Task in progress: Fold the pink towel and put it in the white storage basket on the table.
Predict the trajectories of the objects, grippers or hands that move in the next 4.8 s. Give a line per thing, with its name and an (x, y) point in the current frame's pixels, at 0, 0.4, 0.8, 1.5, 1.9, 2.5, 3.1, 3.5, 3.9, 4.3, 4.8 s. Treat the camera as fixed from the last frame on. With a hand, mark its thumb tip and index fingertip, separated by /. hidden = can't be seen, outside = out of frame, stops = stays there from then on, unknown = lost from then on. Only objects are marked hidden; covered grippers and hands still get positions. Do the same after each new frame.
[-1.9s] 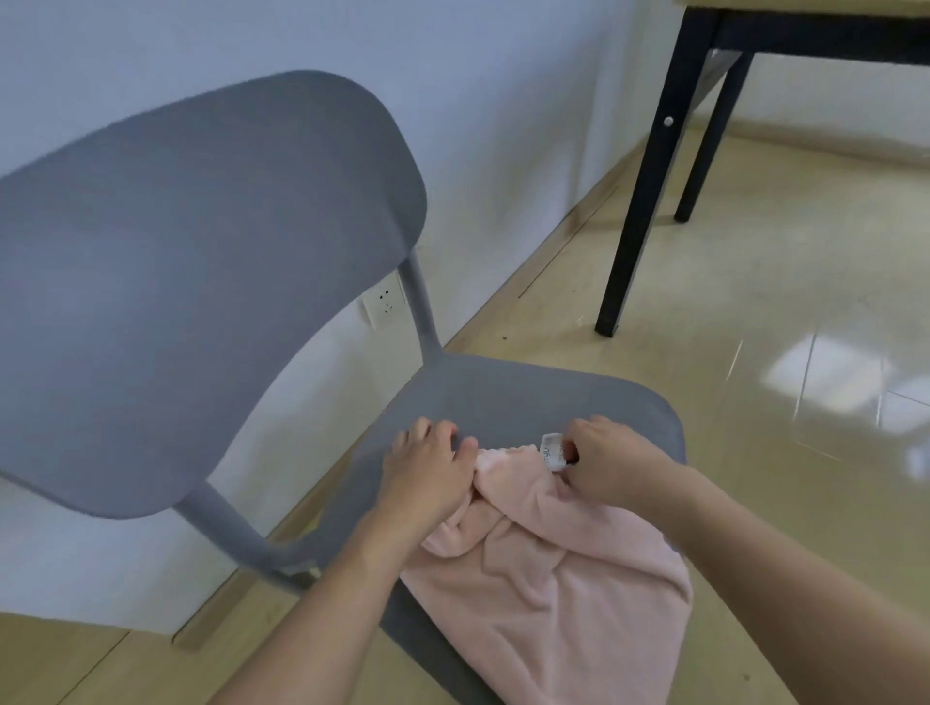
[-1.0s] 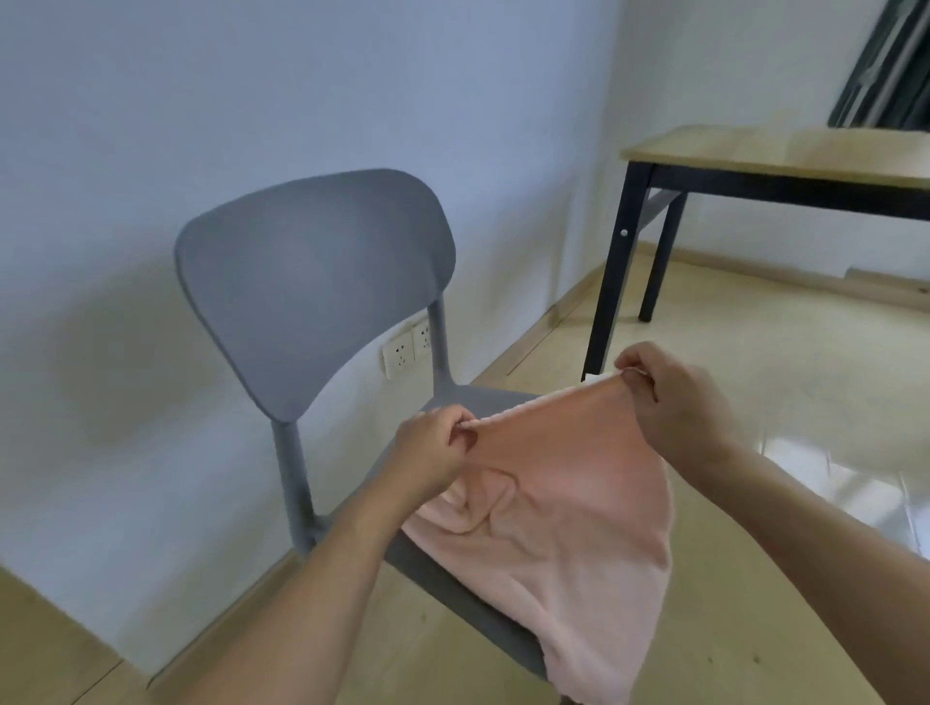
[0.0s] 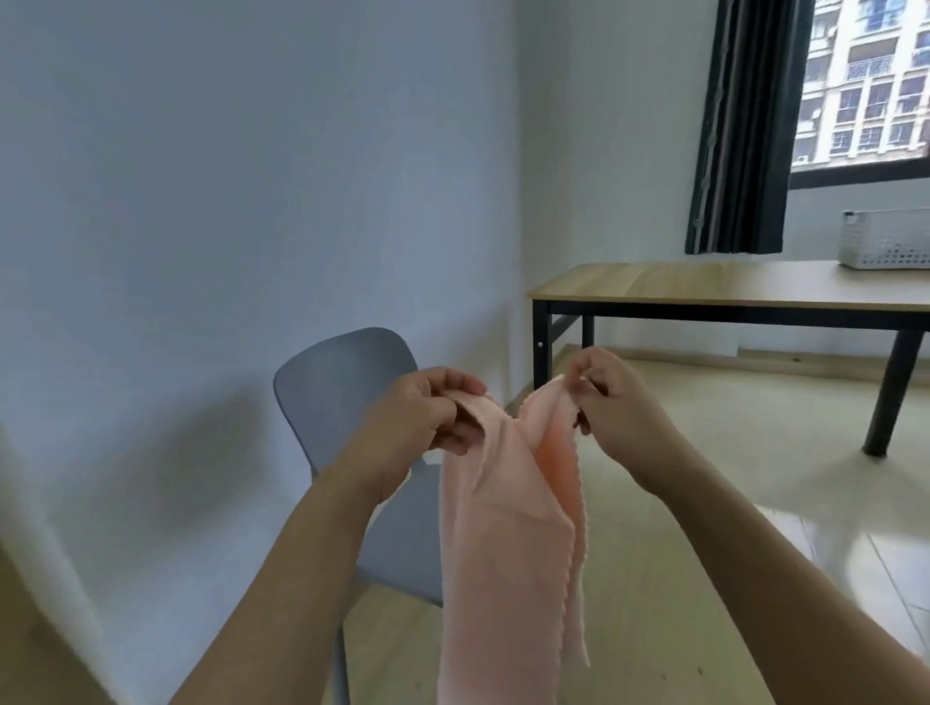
pink towel: (511, 545) (502, 588) (501, 594) (507, 593) (523, 593) (555, 615) (556, 594) (555, 581) (468, 433) (506, 540) (509, 587)
left hand: (444, 422)/(482, 403) (499, 486)/(498, 504) (487, 501)/(481, 522) (492, 495)/(485, 525) (512, 518)/(492, 544) (539, 576)/(509, 604) (476, 535)/(471, 541) (454, 449)/(461, 456) (405, 340)/(419, 342) (440, 525)/(454, 539) (450, 541)/(449, 562)
right hand: (580, 385)/(563, 388) (568, 519)/(548, 530) (523, 569)/(517, 533) (537, 532)/(533, 530) (547, 515)/(546, 532) (571, 519)/(572, 526) (598, 513)/(593, 520) (578, 425)/(579, 455) (536, 336)/(521, 343) (546, 492)/(538, 509) (549, 527)/(540, 532)

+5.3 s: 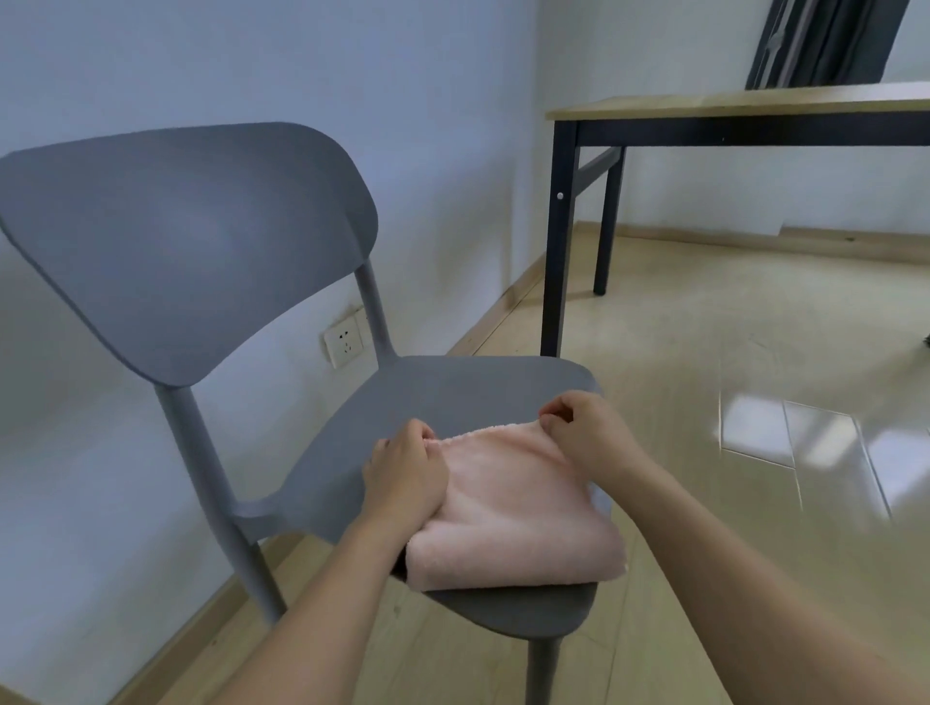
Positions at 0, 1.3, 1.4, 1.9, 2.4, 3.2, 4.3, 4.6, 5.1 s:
pink towel: (511, 512) outside outside outside (491, 703) (478, 665) (521, 678) (541, 476) (518, 564)
left hand: (425, 437)/(435, 441) (490, 615)/(543, 699) (490, 626)/outside (435, 628)/(484, 700) (392, 564)/(441, 558) (421, 544)/(409, 559) (411, 587)/(428, 596) (392, 449)/(445, 430) (429, 553)/(447, 566)
right hand: (549, 412)/(538, 416) (627, 618)/(633, 641) (614, 658)/(624, 687) (588, 684)/outside (611, 622)/(628, 654) (558, 676)/(540, 635) (621, 570)/(586, 574) (667, 428)/(649, 417) (605, 589)/(582, 564)

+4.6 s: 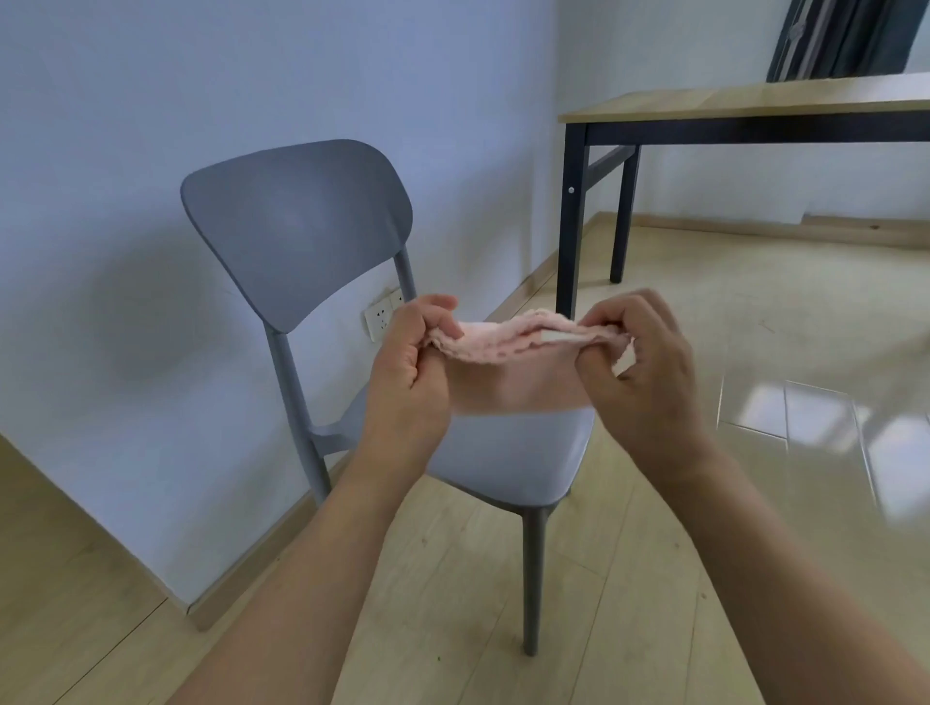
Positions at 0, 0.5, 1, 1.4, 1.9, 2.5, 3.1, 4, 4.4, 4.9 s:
pink towel: (517, 366) (512, 452) (516, 439) (518, 439) (527, 441) (517, 441) (529, 443) (607, 236) outside outside
left hand: (429, 354)/(461, 337) (451, 444)/(463, 454) (454, 401)/(450, 415) (457, 412)/(456, 411) (517, 406)/(501, 406) (478, 401)/(457, 410) (480, 387)/(483, 416) (543, 190)/(537, 241) outside outside
right hand: (593, 337)/(581, 330) (571, 468)/(556, 451) (572, 411)/(573, 435) (581, 423)/(575, 429) (581, 427)/(579, 420) (571, 430)/(573, 427) (573, 383)/(573, 416) (674, 173)/(664, 214) outside outside

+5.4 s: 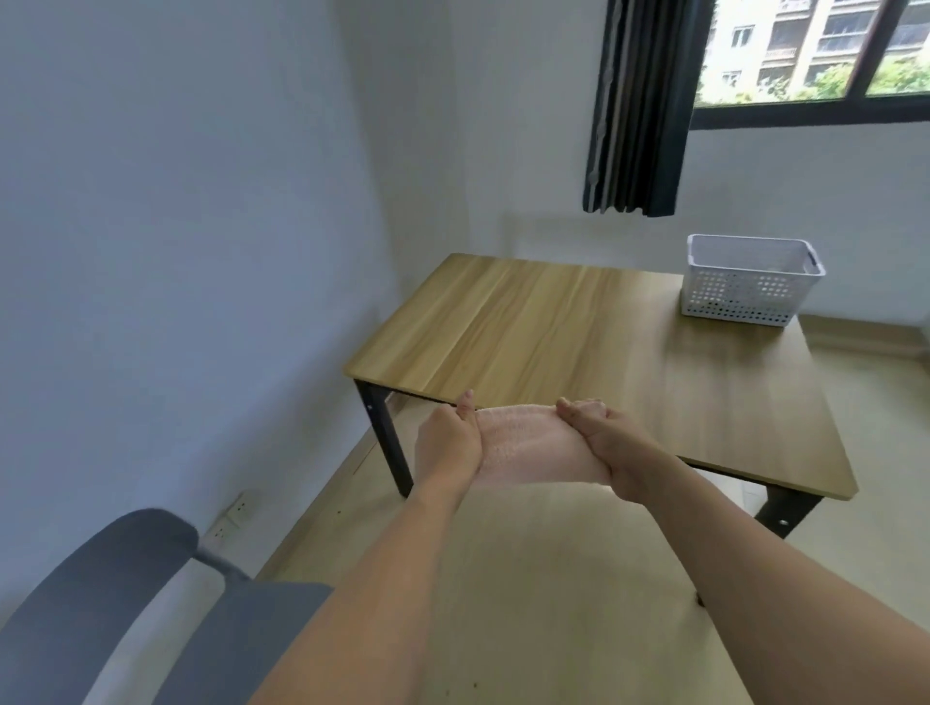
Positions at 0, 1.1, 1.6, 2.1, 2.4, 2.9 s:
pink towel: (532, 445) (815, 293) (828, 267) (805, 221) (774, 233) (749, 277)
left hand: (465, 388)/(468, 429) (769, 259)/(769, 293) (798, 253)/(794, 268) (795, 220)/(789, 229) (752, 232)/(754, 237) (729, 275)/(724, 283)
right hand: (552, 402)/(554, 416) (830, 257)/(819, 275) (839, 245)/(823, 254) (807, 193)/(799, 196) (780, 204)/(768, 204) (753, 254)/(736, 255)

